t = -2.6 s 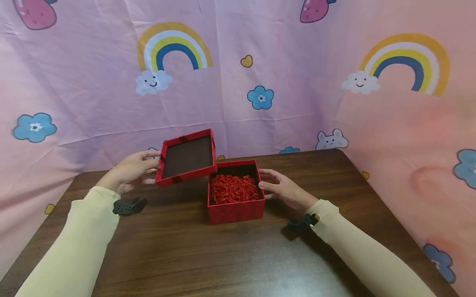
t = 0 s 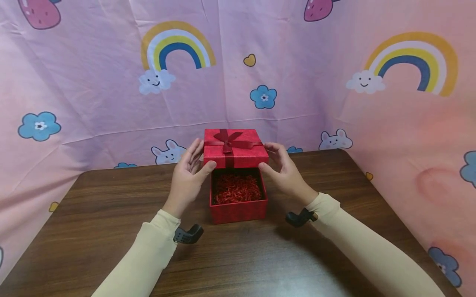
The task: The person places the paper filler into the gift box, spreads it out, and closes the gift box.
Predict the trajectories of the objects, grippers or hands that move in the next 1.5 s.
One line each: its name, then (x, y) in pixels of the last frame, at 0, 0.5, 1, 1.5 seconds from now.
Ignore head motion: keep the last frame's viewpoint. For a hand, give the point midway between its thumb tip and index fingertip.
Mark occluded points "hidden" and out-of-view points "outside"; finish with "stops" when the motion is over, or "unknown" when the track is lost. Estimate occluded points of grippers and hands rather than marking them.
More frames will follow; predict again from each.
left hand: (201, 151) (199, 159) (203, 167) unknown

